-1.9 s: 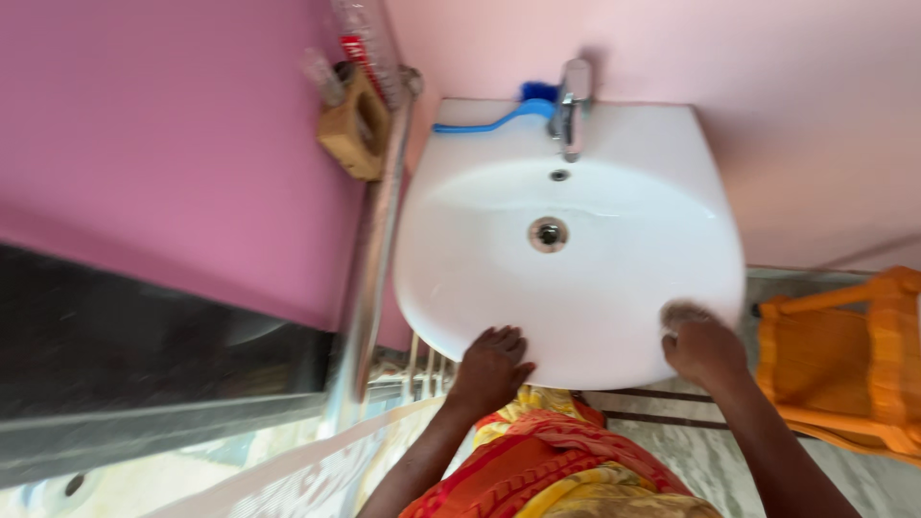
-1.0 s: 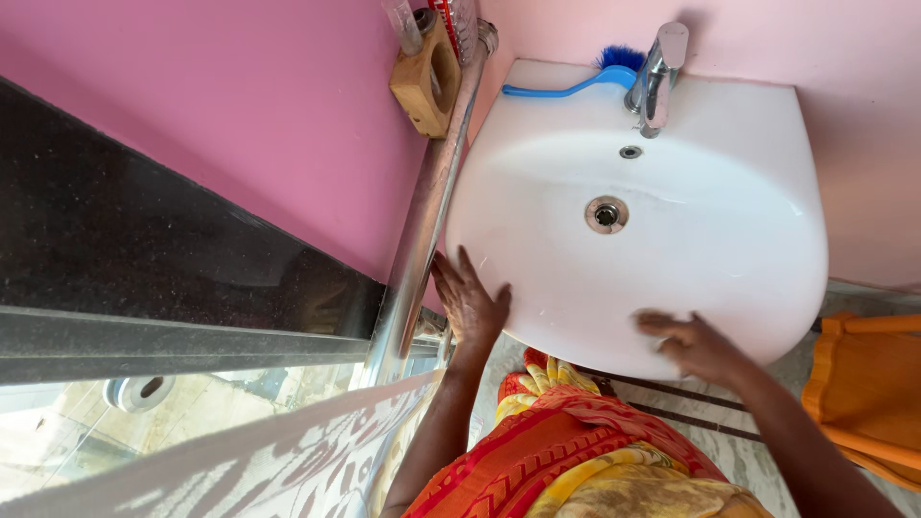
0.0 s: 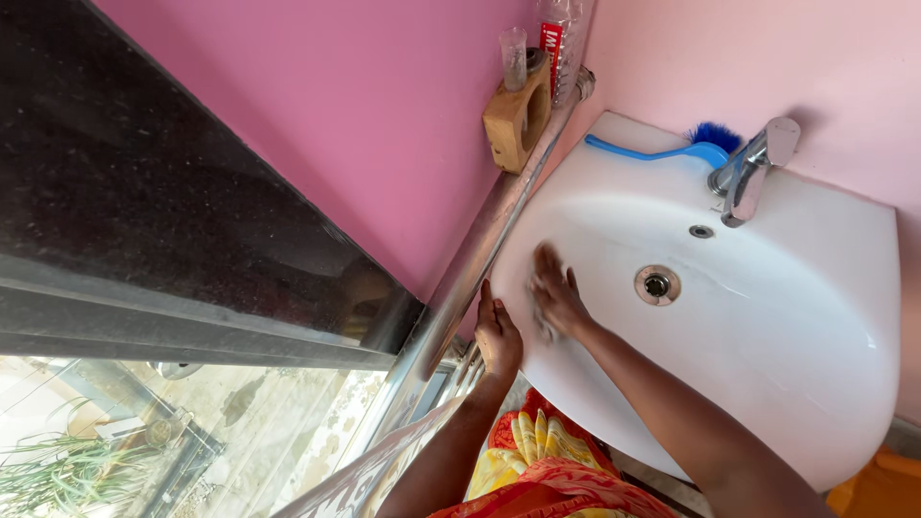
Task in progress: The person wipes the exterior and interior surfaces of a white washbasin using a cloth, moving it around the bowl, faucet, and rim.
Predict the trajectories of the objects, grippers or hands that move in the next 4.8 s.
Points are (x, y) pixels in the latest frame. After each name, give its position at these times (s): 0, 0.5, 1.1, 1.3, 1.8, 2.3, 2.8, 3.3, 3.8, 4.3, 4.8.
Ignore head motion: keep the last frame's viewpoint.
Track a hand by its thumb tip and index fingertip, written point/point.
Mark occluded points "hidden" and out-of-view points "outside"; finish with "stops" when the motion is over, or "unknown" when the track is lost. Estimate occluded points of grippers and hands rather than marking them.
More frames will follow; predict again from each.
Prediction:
small off-white cloth: (543, 314) (676, 377) (734, 374) (800, 362) (831, 353) (817, 312) (768, 382) (792, 333) (607, 357) (536, 263) (628, 186)
left hand: (497, 302)/(485, 281) (496, 300)/(484, 279) (488, 296)/(474, 278) (497, 298)/(474, 279) (570, 316)/(564, 303) (573, 324)/(566, 314) (590, 322)/(586, 311) (589, 320)/(586, 311) (574, 316)/(551, 289) (554, 328)/(541, 300) (548, 323)/(544, 301)
right hand: (528, 283)/(537, 251) (650, 363)/(652, 336) (701, 369)/(700, 339) (776, 393)/(784, 356) (837, 305)/(868, 274) (796, 288)/(835, 237) (752, 400)/(731, 359) (762, 365)/(760, 324) (582, 344)/(572, 302) (532, 286)/(527, 246) (592, 190)/(608, 164)

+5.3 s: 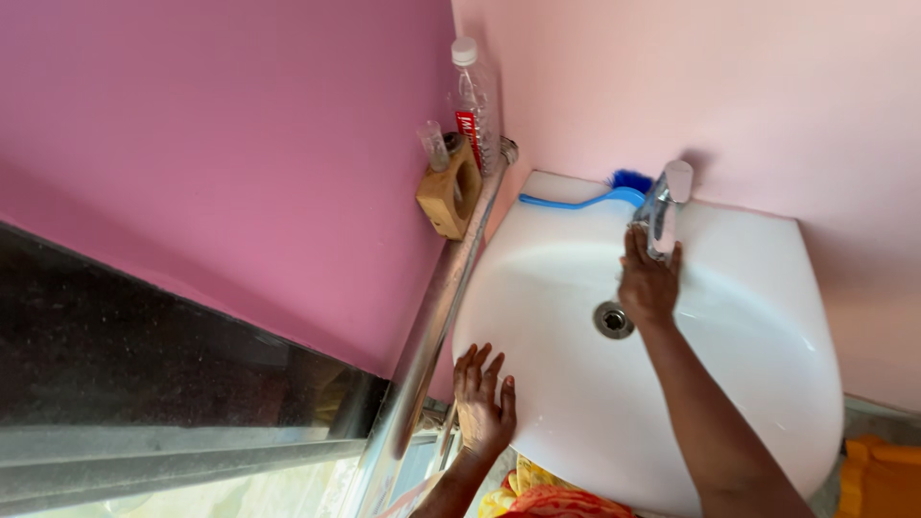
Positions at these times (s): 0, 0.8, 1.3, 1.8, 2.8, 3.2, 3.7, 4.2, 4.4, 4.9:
small off-white cloth: (643, 245) (751, 307) (726, 282) (767, 345) (747, 420) (713, 427) (590, 466) (594, 492) (534, 467) (505, 426)
left hand: (505, 378)/(499, 357) (504, 373)/(497, 354) (499, 371)/(493, 353) (502, 371)/(497, 353) (504, 364)/(499, 348) (508, 384)/(499, 363) (474, 412)/(478, 395) (472, 429)/(482, 410) (465, 427)/(481, 411) (456, 395)/(483, 386)
right hand: (628, 259)/(634, 233) (756, 264)/(774, 239) (727, 236)/(738, 211) (773, 293)/(806, 276) (767, 423)/(836, 409) (715, 426)/(707, 398) (594, 466)/(578, 407) (600, 490)/(581, 436) (541, 455)/(528, 409) (500, 416)/(495, 369)

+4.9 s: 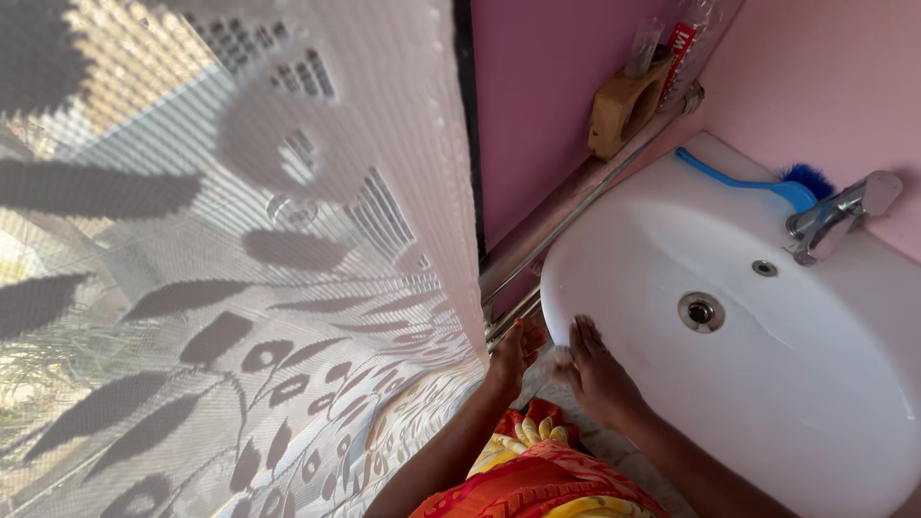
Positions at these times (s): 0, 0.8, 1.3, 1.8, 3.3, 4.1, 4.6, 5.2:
small off-white cloth: (561, 366) (581, 217) (633, 219) (580, 393) (841, 415) (827, 329) (799, 295) (756, 291)
left hand: (518, 322)/(541, 328) (545, 288)/(534, 279) (546, 285)/(527, 274) (523, 279)/(519, 278) (544, 278)/(525, 246) (601, 335)/(591, 310) (593, 332)/(582, 310) (598, 335)/(590, 317)
right hand: (562, 355)/(576, 316) (587, 223)/(602, 189) (638, 225)/(651, 197) (596, 401)/(586, 369) (837, 420)/(876, 402) (817, 331)/(839, 319) (794, 295)/(822, 276) (778, 285)/(810, 271)

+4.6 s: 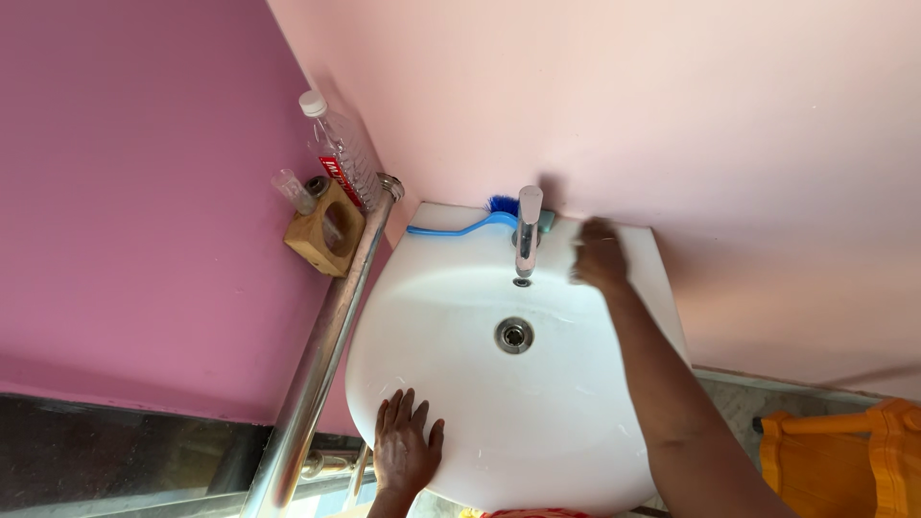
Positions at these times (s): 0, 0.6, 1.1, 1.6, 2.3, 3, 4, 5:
small off-white cloth: (580, 259) (547, 281) (526, 274) (463, 304) (417, 299) (386, 355) (561, 453) (663, 385)
left hand: (438, 424)/(423, 406) (437, 429)/(426, 414) (439, 431)/(429, 417) (434, 436)/(424, 421) (434, 443)/(426, 429) (426, 438)/(422, 426) (445, 438)/(437, 425) (435, 436)/(426, 425)
right hand: (577, 262)/(583, 235) (557, 266)/(567, 242) (535, 273)/(538, 252) (472, 290)/(474, 264) (412, 268)/(416, 242) (392, 363)/(375, 334) (547, 458)/(540, 436) (653, 412)/(639, 396)

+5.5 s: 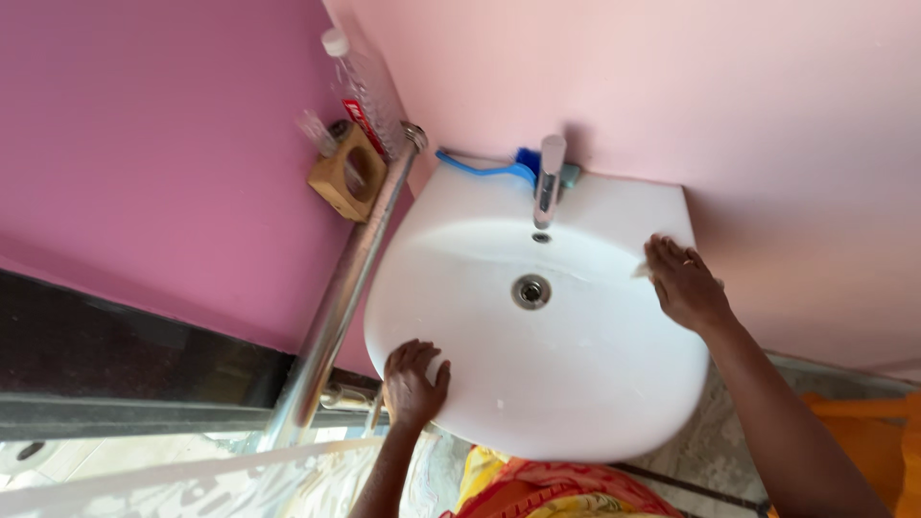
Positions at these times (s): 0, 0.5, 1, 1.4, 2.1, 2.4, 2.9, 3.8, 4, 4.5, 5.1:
small off-white cloth: (646, 266) (593, 199) (553, 148) (556, 132) (555, 198) (548, 183) (528, 226) (601, 196) (631, 192) (649, 214) (650, 216)
right hand: (654, 274)/(649, 245) (590, 197)/(584, 184) (541, 174)/(537, 160) (529, 162)/(526, 139) (589, 173)/(569, 165) (536, 210)/(537, 206) (555, 207)/(542, 198) (591, 218)/(585, 202) (621, 205)/(621, 190) (634, 235)/(633, 220) (659, 220)/(669, 199)

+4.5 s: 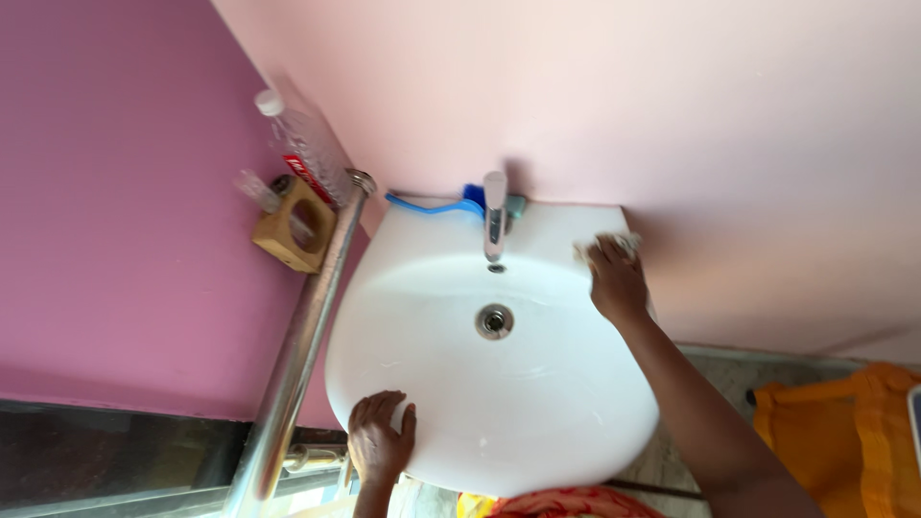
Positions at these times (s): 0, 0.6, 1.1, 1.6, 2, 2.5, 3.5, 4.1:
small off-white cloth: (603, 248) (608, 247) (633, 362) (632, 378) (493, 448) (407, 419) (378, 308) (378, 259)
left hand: (405, 405)/(400, 399) (414, 407)/(409, 403) (414, 398)/(411, 396) (406, 402)/(406, 393) (393, 399)/(396, 390) (363, 402)/(372, 387) (363, 416)/(370, 406) (379, 410)/(380, 406)
right hand: (592, 269)/(589, 254) (617, 250)/(623, 229) (637, 375)/(646, 344) (617, 405)/(608, 380) (495, 477)/(478, 442) (415, 471)/(390, 444) (390, 318)/(369, 302) (382, 259)/(381, 241)

